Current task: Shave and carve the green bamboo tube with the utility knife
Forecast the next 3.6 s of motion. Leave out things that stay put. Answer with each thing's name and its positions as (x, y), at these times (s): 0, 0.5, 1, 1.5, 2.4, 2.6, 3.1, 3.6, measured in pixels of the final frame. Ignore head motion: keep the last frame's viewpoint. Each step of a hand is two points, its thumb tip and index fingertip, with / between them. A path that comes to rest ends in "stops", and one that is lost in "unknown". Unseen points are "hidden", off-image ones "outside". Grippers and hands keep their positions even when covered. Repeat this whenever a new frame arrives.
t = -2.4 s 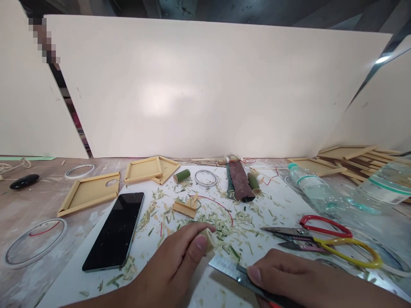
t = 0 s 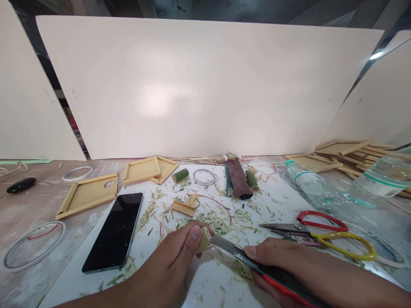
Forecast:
short pale green shaved bamboo tube: (203, 240) (206, 235) (212, 258) (213, 267) (202, 235) (200, 230) (200, 230) (205, 236)
red and black utility knife: hidden (257, 251) (244, 234) (244, 234) (255, 242) (256, 242) (269, 251) (256, 237)
left hand: (204, 227)/(208, 250) (200, 228)/(212, 226) (211, 233)/(217, 244) (214, 240)/(218, 272) (199, 219)/(214, 228) (197, 215)/(210, 227) (198, 216)/(211, 226) (217, 243)/(207, 227)

